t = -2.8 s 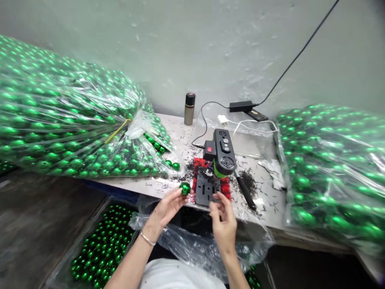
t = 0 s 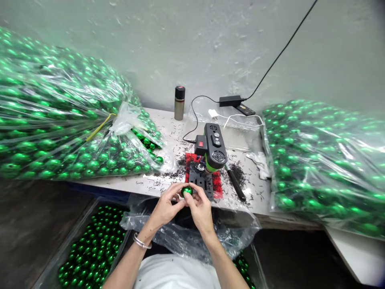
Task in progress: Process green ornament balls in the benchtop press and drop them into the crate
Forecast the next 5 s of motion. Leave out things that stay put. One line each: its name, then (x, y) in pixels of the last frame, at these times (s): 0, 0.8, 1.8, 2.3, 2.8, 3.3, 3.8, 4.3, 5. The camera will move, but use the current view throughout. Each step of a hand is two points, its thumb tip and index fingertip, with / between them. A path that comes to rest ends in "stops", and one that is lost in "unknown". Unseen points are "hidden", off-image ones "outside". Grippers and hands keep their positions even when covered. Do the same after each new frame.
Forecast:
green ornament ball: (187, 192) (197, 180) (202, 182) (202, 181) (202, 182) (192, 225) hidden hidden hidden
green ornament ball: (159, 160) (159, 160) (159, 160) (159, 160) (159, 160) (159, 160) (163, 159) (187, 173) (202, 181)
black-handled press lever: (236, 185) (235, 185) (236, 191) (223, 195) (225, 196) (233, 192) (231, 193) (233, 192) (235, 193)
left hand: (187, 198)/(189, 186) (200, 181)/(197, 177) (201, 185)/(201, 177) (203, 185)/(201, 177) (203, 184)/(202, 177) (191, 210)/(192, 195) (167, 161)/(165, 157) (189, 173)/(188, 170) (204, 184)/(204, 177)
right hand: (187, 192)/(187, 183) (228, 196)/(230, 186) (226, 183)/(220, 191) (221, 193)/(215, 198) (223, 189)/(217, 197) (227, 181)/(224, 195) (226, 182)/(222, 196) stops

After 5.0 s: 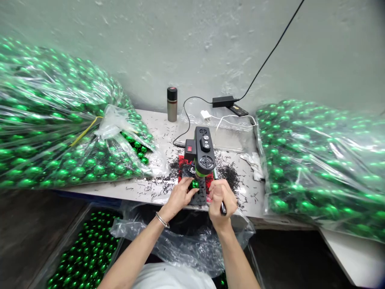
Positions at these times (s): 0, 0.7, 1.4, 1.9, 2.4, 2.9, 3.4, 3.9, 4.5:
green ornament ball: hidden hidden hidden (165, 168) (188, 185) (193, 186) (195, 185) (195, 185) (189, 214)
black-handled press lever: (221, 201) (213, 205) (222, 199) (222, 200) (220, 200) (220, 200) (219, 203) (213, 204) (224, 199)
left hand: (197, 187)/(197, 180) (197, 188)/(197, 179) (149, 162)/(150, 162) (163, 167)/(166, 163) (191, 187)/(189, 179) (195, 188)/(195, 181) (197, 188)/(195, 181) (197, 188)/(195, 181) (195, 220)/(190, 198)
right hand: (216, 190)/(210, 201) (212, 196)/(206, 203) (217, 184)/(213, 198) (217, 186)/(213, 200) (216, 188)/(211, 201) (216, 189)/(211, 201) (214, 191)/(209, 202) (211, 199)/(205, 202) (221, 183)/(213, 196)

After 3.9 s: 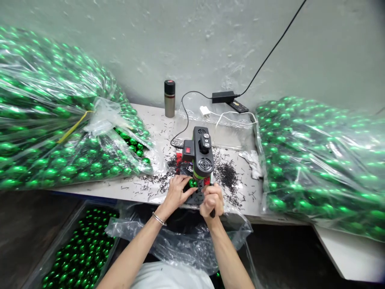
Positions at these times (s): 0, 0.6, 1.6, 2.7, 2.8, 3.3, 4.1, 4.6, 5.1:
green ornament ball: (193, 184) (186, 215) hidden hidden hidden hidden hidden hidden hidden
green ornament ball: hidden hidden (172, 176) (193, 184) (193, 184) (193, 184) hidden hidden hidden
green ornament ball: hidden hidden (150, 164) (150, 164) (150, 164) (150, 164) (154, 163) (156, 172) (174, 186)
black-handled press lever: (212, 206) (224, 202) (221, 204) (218, 206) (215, 207) (214, 207) (220, 204) stops
left hand: (195, 187)/(192, 180) (192, 220)/(188, 198) (172, 174)/(175, 169) (194, 186)/(193, 179) (194, 187)/(193, 180) (195, 186)/(193, 179) (156, 164)/(156, 161) (159, 172)/(160, 167) (174, 184)/(177, 178)
right hand: (209, 200)/(203, 203) (221, 185)/(212, 198) (216, 189)/(209, 202) (213, 194)/(207, 203) (212, 197)/(205, 203) (211, 198)/(205, 204) (216, 189)/(211, 203) (216, 189)/(210, 203) (213, 189)/(212, 191)

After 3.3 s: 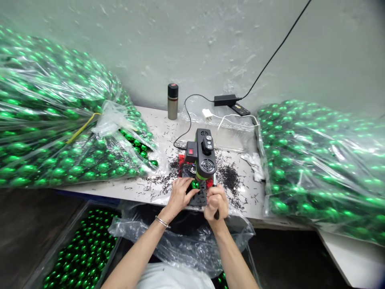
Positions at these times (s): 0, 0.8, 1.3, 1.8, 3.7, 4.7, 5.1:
green ornament ball: (154, 164) (157, 163) (159, 172) (177, 186) hidden hidden hidden
green ornament ball: hidden hidden (152, 161) (152, 161) (155, 160) (179, 204) (181, 207)
black-handled press lever: (216, 207) (222, 205) (222, 204) (224, 204) (228, 193) stops
left hand: (197, 187)/(195, 180) (159, 165)/(159, 162) (162, 173)/(163, 168) (176, 184)/(179, 179) (159, 164)/(158, 159) (176, 211)/(177, 197) (179, 208)/(184, 201)
right hand: (213, 198)/(207, 204) (218, 190)/(213, 203) (218, 190)/(213, 203) (216, 190)/(215, 191) (218, 230)/(221, 220) (176, 211)/(183, 196) (181, 214)/(186, 209)

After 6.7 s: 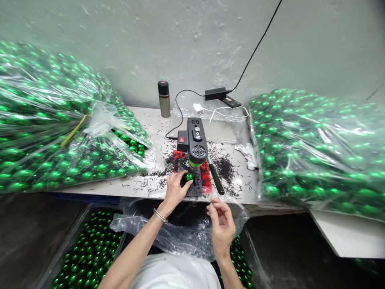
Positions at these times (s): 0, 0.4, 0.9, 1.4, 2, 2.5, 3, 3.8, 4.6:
green ornament ball: hidden hidden hidden hidden hidden (154, 164) (222, 229) hidden hidden
green ornament ball: hidden hidden hidden hidden hidden hidden (141, 154) (149, 153) (148, 193)
black-handled press lever: (217, 178) (217, 183) (209, 195) (219, 186) (216, 187) (215, 187) (214, 188) (215, 190) (217, 178)
left hand: (191, 180)/(189, 172) (192, 181)/(191, 172) (193, 181)/(191, 173) (193, 182)/(190, 173) (144, 154)/(144, 153) (158, 167)/(153, 157) (231, 242)/(231, 225) (155, 153)/(155, 148) (152, 191)/(156, 181)
right hand: (212, 207)/(212, 206) (207, 180)/(203, 176) (205, 189)/(201, 193) (211, 175)/(208, 187) (208, 175)/(207, 188) (208, 178)/(205, 190) (208, 177)/(205, 188) (208, 177)/(205, 190) (207, 186)/(220, 173)

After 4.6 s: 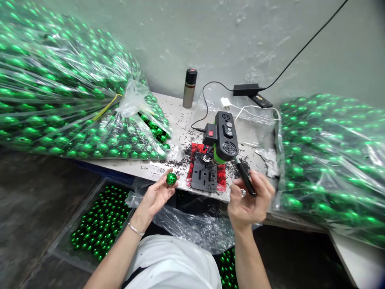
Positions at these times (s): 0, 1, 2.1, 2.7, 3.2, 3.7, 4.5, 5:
green ornament ball: (171, 179) (196, 173) (207, 168) (209, 171) (208, 171) (204, 173) hidden hidden
green ornament ball: hidden (175, 150) (175, 150) (175, 150) (175, 150) (175, 150) (174, 148) (193, 166)
black-handled press lever: (247, 179) (246, 188) (242, 192) (239, 194) (227, 195) (248, 188) (241, 191) (240, 191)
left hand: (169, 178)/(173, 169) (197, 173)/(196, 167) (205, 171)/(206, 165) (207, 176)/(208, 168) (208, 176)/(208, 168) (206, 180)/(204, 170) (179, 150)/(177, 145) (192, 163)/(192, 162)
right hand: (233, 185)/(254, 175) (236, 182)/(232, 183) (235, 180)/(229, 188) (232, 183)/(227, 192) (227, 192)/(219, 194) (240, 176)/(233, 187) (235, 179)/(231, 192) (236, 179)/(230, 191)

